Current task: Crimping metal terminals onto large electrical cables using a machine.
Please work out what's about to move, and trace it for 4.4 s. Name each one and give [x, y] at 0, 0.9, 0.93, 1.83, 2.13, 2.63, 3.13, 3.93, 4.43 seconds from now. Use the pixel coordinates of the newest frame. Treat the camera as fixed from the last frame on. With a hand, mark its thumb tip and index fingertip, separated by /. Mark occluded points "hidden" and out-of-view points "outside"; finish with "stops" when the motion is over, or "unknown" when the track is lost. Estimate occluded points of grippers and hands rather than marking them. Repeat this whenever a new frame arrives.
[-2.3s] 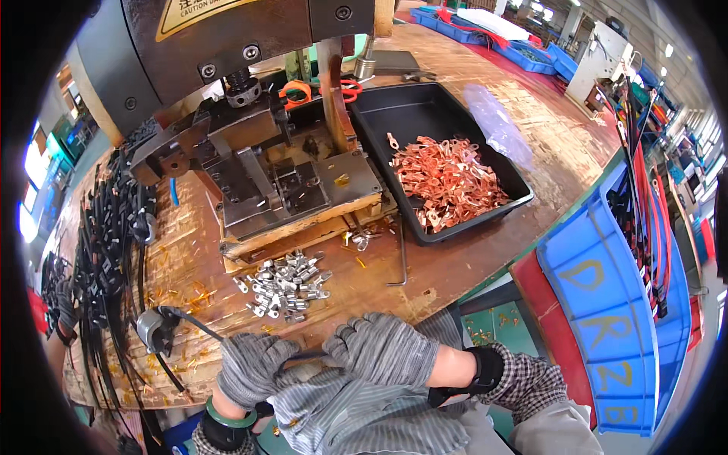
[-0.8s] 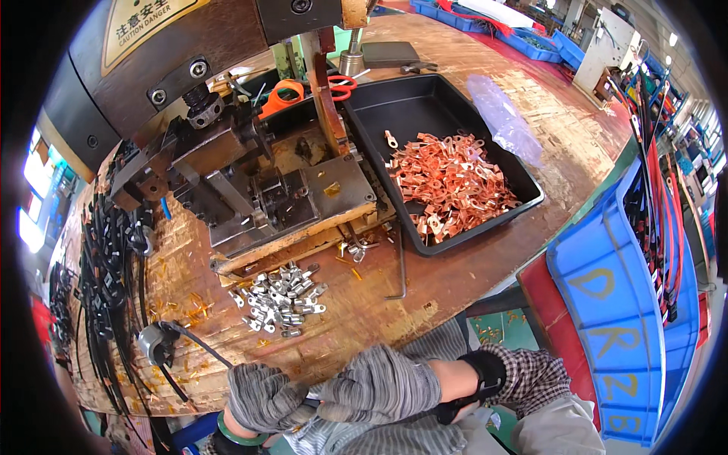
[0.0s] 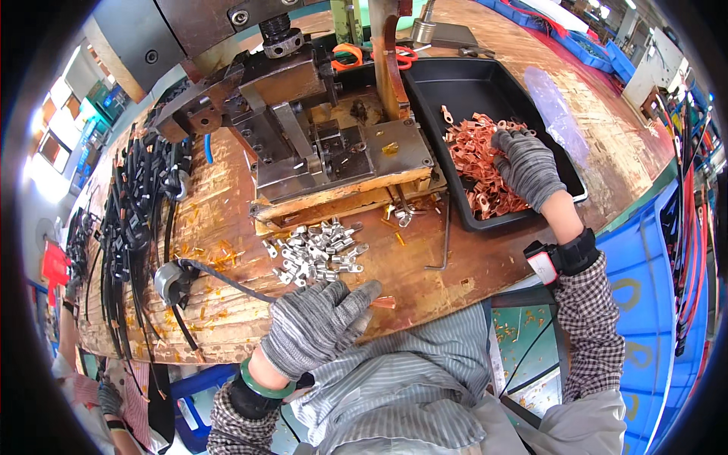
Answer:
black cable assembly with metal ring block: [216, 274] [218, 278] [218, 277] [214, 280] [210, 283] [213, 284] [212, 281] [194, 259] [198, 227]
copper ring terminal: hidden hidden hidden [532, 132] [501, 193] [387, 303] [378, 291] [347, 188] [320, 166]
left hand: [363, 317]/[370, 287] [360, 304]/[347, 291] [361, 305]/[348, 291] [362, 303]/[380, 279] [352, 317]/[356, 293] [356, 318]/[359, 297] [354, 312]/[357, 283] [273, 238]/[267, 235] [241, 214]/[245, 211]
right hand: [500, 157]/[497, 140] [497, 137]/[503, 127] [497, 138]/[504, 127] [531, 125]/[527, 114] [505, 192]/[499, 179] [401, 303]/[390, 295] [392, 292]/[384, 280] [369, 180]/[357, 172] [342, 153]/[332, 151]

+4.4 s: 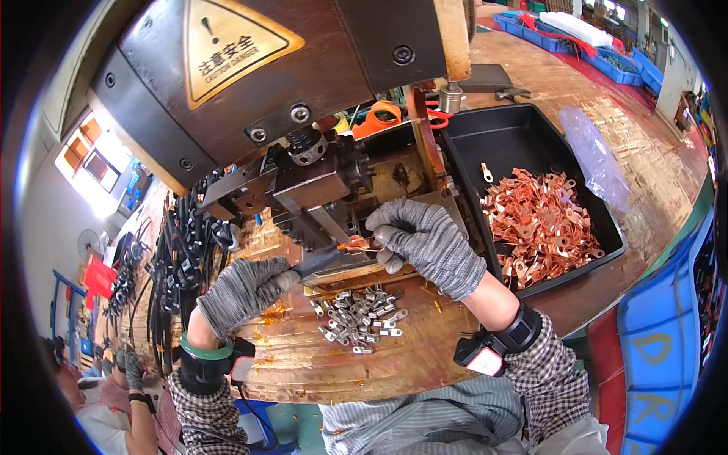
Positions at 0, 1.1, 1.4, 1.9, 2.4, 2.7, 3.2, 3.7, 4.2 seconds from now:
black cable assembly with metal ring block: [250, 290] [246, 262] [244, 263] [246, 261] [257, 320] [266, 337] [257, 337] [266, 337] [384, 421]
copper ring terminal: [362, 242] [358, 231] [351, 233] [354, 231] [383, 295] [410, 342] [428, 363] [437, 359] [654, 411]
left hand: [290, 282]/[293, 278] [281, 257]/[276, 272] [279, 260]/[278, 271] [277, 265]/[284, 265] [303, 321]/[302, 320] [326, 357]/[326, 342] [325, 367]/[321, 343] [235, 335]/[214, 322] [263, 411]/[242, 371]
right hand: [381, 231]/[372, 228] [368, 220]/[364, 215] [391, 199]/[393, 191] [433, 175]/[428, 174] [425, 290]/[412, 258] [398, 348]/[385, 335] [419, 364]/[418, 362] [437, 357]/[432, 352] [332, 431]/[325, 366]

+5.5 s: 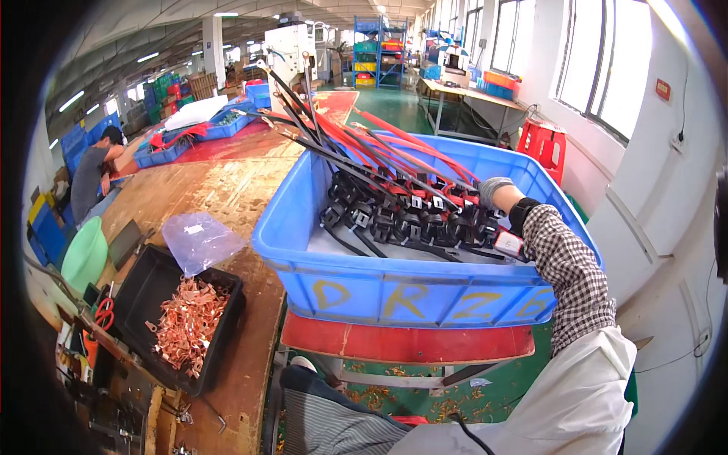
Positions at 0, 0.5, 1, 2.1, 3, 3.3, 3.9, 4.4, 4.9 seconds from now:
right hand: [485, 201]/[485, 197] [286, 262]/[287, 258] [262, 375]/[258, 354] outside outside outside outside/[201, 450] outside outside

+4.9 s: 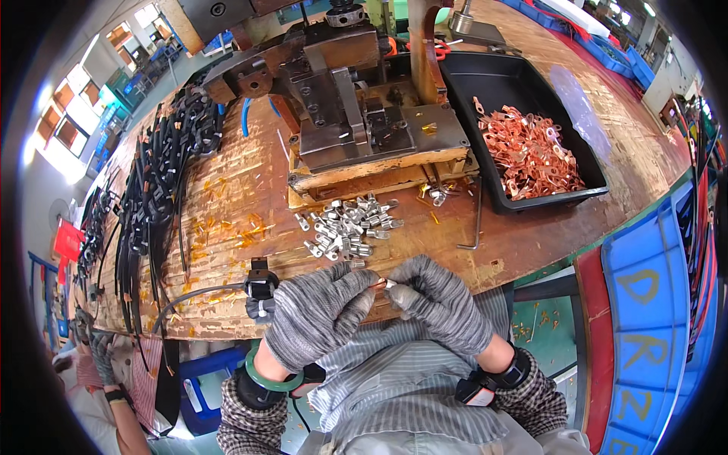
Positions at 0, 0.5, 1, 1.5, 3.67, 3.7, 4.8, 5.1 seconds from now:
black cable assembly with metal ring block: [260, 290] [260, 289] [261, 287] [264, 288] [242, 292] [237, 283] [252, 166] [257, 161]
silver cable lug: [390, 283] [390, 282] [391, 280] [394, 284] [397, 245] [396, 232] [360, 131] [360, 121]
left hand: [368, 300]/[369, 277] [372, 297]/[379, 272] [376, 298]/[374, 276] [377, 300]/[378, 278] [256, 298]/[233, 262] [245, 295]/[229, 255] [234, 199]/[229, 188] [234, 196]/[231, 191]
right hand: [396, 293]/[394, 282] [406, 281]/[392, 275] [405, 281]/[396, 273] [408, 279]/[397, 275] [408, 240]/[398, 233] [409, 225]/[399, 218] [371, 123]/[369, 121] [373, 115]/[372, 110]

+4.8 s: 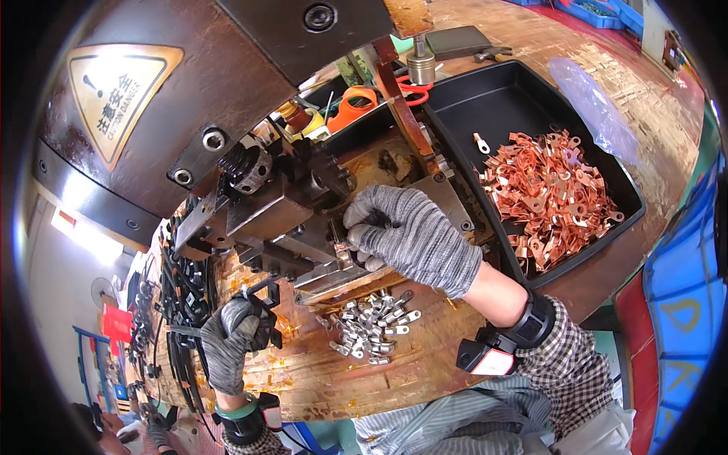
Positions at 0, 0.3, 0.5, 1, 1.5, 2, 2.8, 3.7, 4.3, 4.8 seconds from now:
black cable assembly with metal ring block: [248, 318] [249, 319] [249, 320] [250, 319] [250, 321] [230, 337] [334, 430] [252, 350] [266, 336] [262, 340]
silver cable lug: [345, 246] [340, 237] [343, 244] [342, 242] [347, 241] [362, 277] hidden hidden hidden hidden
left hand: [252, 319]/[247, 305] [251, 318]/[248, 310] [252, 321]/[248, 308] [251, 321]/[249, 309] [255, 320]/[254, 310] [249, 347]/[229, 331] outside/[321, 449] [403, 394]/[402, 369] [415, 386]/[409, 371] [405, 383]/[401, 365]
right hand: [354, 234]/[352, 230] [352, 228]/[351, 219] [356, 233]/[355, 228] [361, 228]/[361, 218] [414, 169]/[412, 162] [437, 154]/[436, 145] [356, 451]/[359, 416] [428, 402]/[442, 381] [462, 386]/[479, 372] [540, 258]/[544, 246]

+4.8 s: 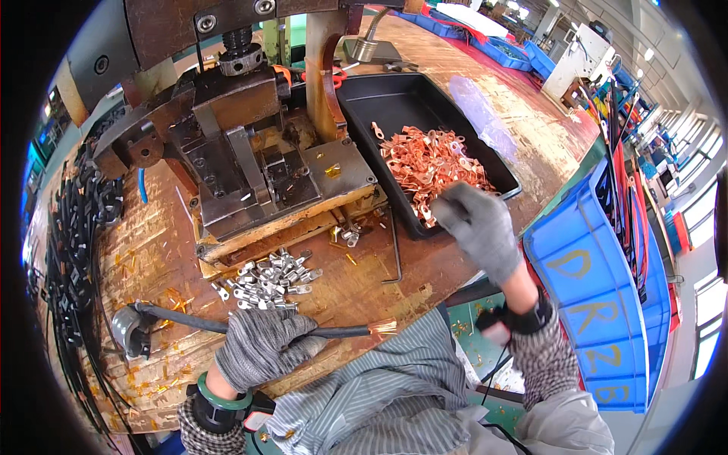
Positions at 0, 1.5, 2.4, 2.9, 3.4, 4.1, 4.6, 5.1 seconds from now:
black cable assembly with metal ring block: [157, 313] [156, 317] [161, 316] [142, 307] [104, 293] [103, 268] [131, 253] [131, 252]
copper ring terminal: hidden [387, 338] [382, 347] [368, 328] [277, 224] [275, 194] [273, 179] [265, 192]
left hand: [319, 348]/[309, 331] [326, 361]/[314, 344] [326, 357]/[314, 344] [287, 346]/[265, 329] [200, 259]/[181, 266] [188, 236]/[169, 243] [167, 244]/[150, 231] [165, 240]/[148, 228]
right hand: [434, 214]/[436, 207] [406, 340]/[411, 330] [391, 354]/[387, 338] [377, 330]/[372, 324] [293, 221]/[287, 210] [298, 179]/[283, 174] [286, 165]/[274, 163] [306, 148]/[301, 145]

